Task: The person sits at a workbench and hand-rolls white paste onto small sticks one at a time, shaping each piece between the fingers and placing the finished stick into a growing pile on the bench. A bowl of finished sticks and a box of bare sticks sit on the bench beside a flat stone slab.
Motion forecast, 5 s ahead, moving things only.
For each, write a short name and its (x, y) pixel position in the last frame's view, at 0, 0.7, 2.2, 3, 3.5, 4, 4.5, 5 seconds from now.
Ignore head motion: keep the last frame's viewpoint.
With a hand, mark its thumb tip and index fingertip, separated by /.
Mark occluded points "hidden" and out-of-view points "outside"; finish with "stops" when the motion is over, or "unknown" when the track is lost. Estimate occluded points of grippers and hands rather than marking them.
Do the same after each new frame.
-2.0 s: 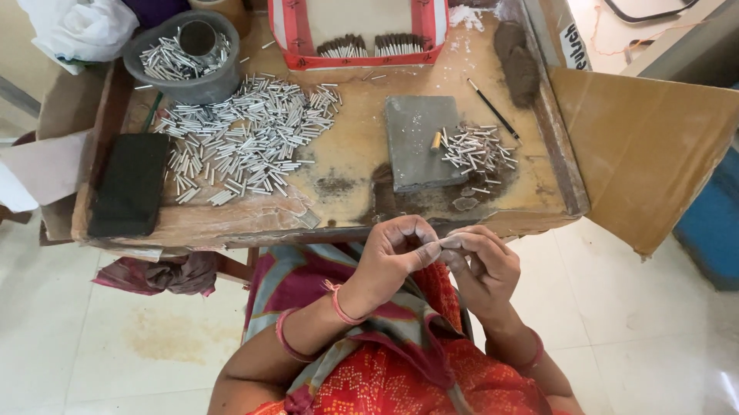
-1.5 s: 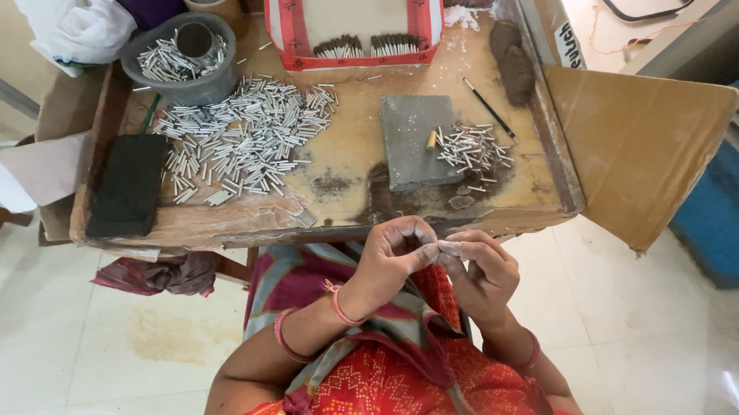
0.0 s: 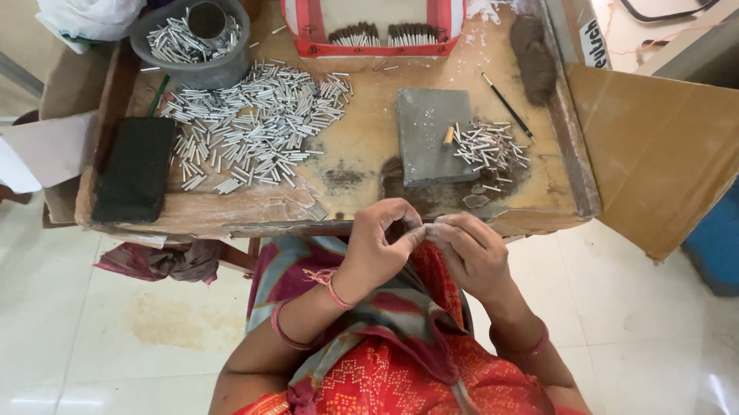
small white stick: (428, 228) hidden (422, 191) hidden hidden hidden hidden hidden
left hand: (421, 228)/(415, 225) (395, 149)/(397, 141) (415, 194)/(415, 189) (354, 153)/(357, 136) (325, 157)/(323, 144) (414, 197)/(426, 187) (442, 218)/(454, 205) (452, 243)/(456, 230)
right hand: (436, 231)/(435, 224) (403, 173)/(400, 166) (430, 215)/(424, 201) (455, 194)/(452, 189) (451, 194)/(449, 188) (451, 201)/(447, 196) (464, 211)/(454, 207) (470, 246)/(460, 228)

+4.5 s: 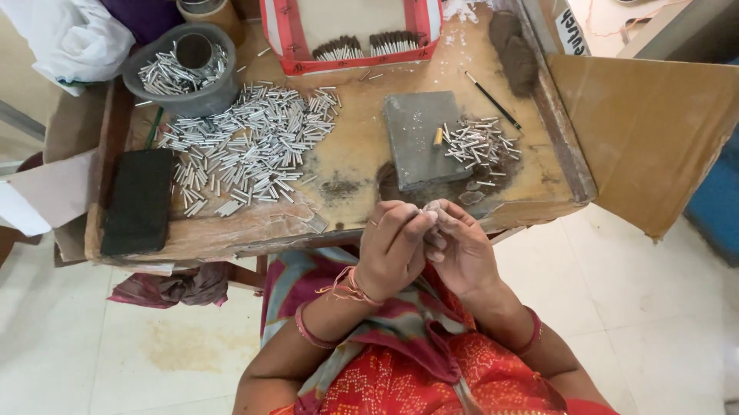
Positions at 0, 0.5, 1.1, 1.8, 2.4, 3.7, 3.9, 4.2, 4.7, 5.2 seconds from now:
left hand: (422, 223)/(430, 209) (433, 247)/(434, 233) (435, 251)/(443, 249) (440, 251)/(435, 247) (440, 243)/(433, 237) (446, 245)/(439, 238) (445, 244)/(438, 238) (445, 246)/(438, 239) (441, 237)/(435, 232) (451, 245)/(459, 231)
right hand: (447, 214)/(436, 211) (454, 248)/(442, 231) (466, 252)/(463, 247) (466, 253)/(464, 250) (460, 249)/(460, 242) (461, 251)/(459, 244) (459, 251)/(457, 244) (458, 252)/(456, 245) (468, 252)/(466, 247) (467, 245)/(463, 240)

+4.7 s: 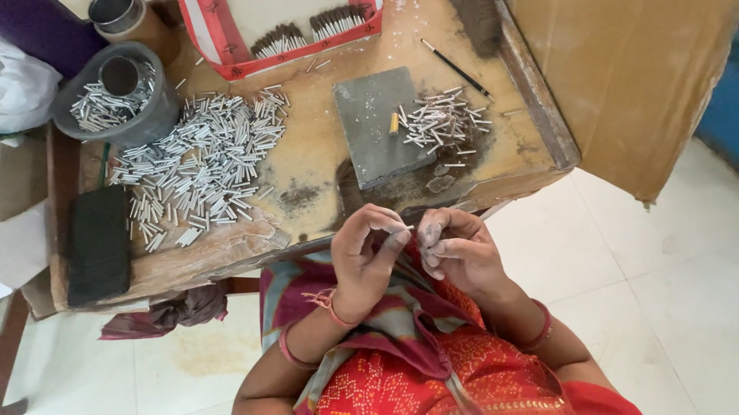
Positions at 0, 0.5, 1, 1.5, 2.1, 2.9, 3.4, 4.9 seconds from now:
small white stick: (409, 228) (425, 241) hidden hidden (416, 250) (418, 251) (416, 247) (437, 256)
left hand: (407, 234)/(398, 230) (417, 242)/(420, 229) (416, 252)/(415, 239) (418, 268)/(416, 256) (411, 253)/(401, 251) (414, 255)/(404, 255) (413, 253)/(402, 253) (432, 264)/(424, 260)
right hand: (440, 244)/(437, 240) (440, 236)/(434, 231) (435, 248)/(425, 235) (439, 260)/(433, 252) (437, 250)/(432, 248) (433, 248)/(432, 244) (437, 252)/(427, 245) (446, 246)/(439, 240)

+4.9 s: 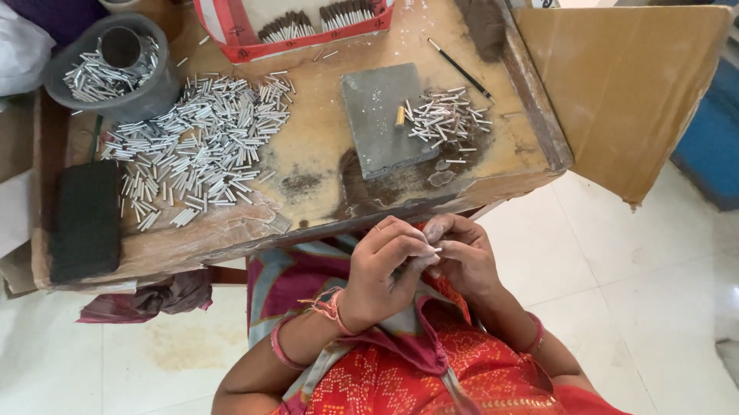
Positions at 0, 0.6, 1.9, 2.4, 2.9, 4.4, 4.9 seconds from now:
small white stick: (436, 250) (429, 238) (422, 241) (431, 245) (427, 243) stops
left hand: (434, 256)/(427, 252) (421, 243)/(423, 236) (420, 255)/(426, 249) (424, 249)/(418, 245) (423, 246)/(412, 242) (424, 242)/(413, 242) (416, 237)/(414, 231)
right hand: (443, 241)/(437, 235) (441, 243)/(438, 237) (450, 254)/(445, 248) (449, 251)/(444, 248) (440, 250)/(439, 244) (436, 254)/(436, 247) (442, 248)/(441, 237)

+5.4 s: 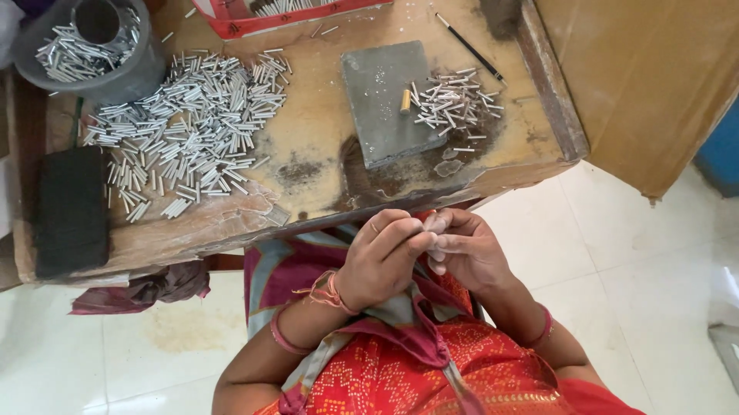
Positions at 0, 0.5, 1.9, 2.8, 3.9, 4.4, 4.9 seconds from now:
small white stick: hidden hidden (424, 233) (407, 231) (413, 230) (407, 218) (403, 157)
left hand: (421, 245)/(432, 233) (420, 249)/(425, 226) (420, 239)/(411, 235) (399, 232)/(395, 232) (404, 229)/(401, 234) (405, 223)/(393, 224) (391, 193)/(369, 158)
right hand: (443, 236)/(439, 230) (437, 242)/(429, 232) (437, 234)/(435, 229) (416, 240)/(411, 225) (418, 231)/(422, 224) (412, 220)/(414, 215) (419, 151)/(420, 146)

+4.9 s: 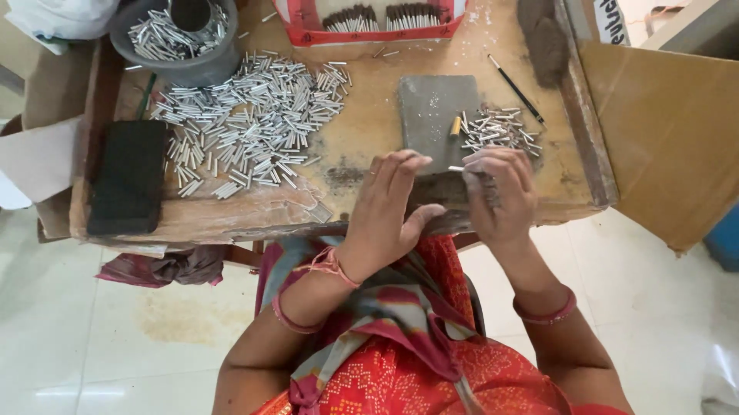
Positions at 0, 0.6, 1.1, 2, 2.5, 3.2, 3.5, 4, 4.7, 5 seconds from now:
left hand: (440, 202)/(424, 166) (381, 125)/(402, 118) (384, 167)/(387, 152) (413, 186)/(418, 181) (411, 193)/(416, 187) (374, 177)/(374, 179) (398, 190)/(399, 194) (334, 167)/(339, 154) (428, 208)/(435, 197) (428, 229)/(435, 205)
right hand: (471, 166)/(475, 161) (412, 166)/(408, 157) (404, 169)/(405, 157) (433, 193)/(424, 181) (432, 191)/(435, 187) (392, 194)/(394, 168) (410, 198)/(412, 189) (418, 199)/(424, 195) (451, 198)/(447, 199) (450, 219)/(442, 206)

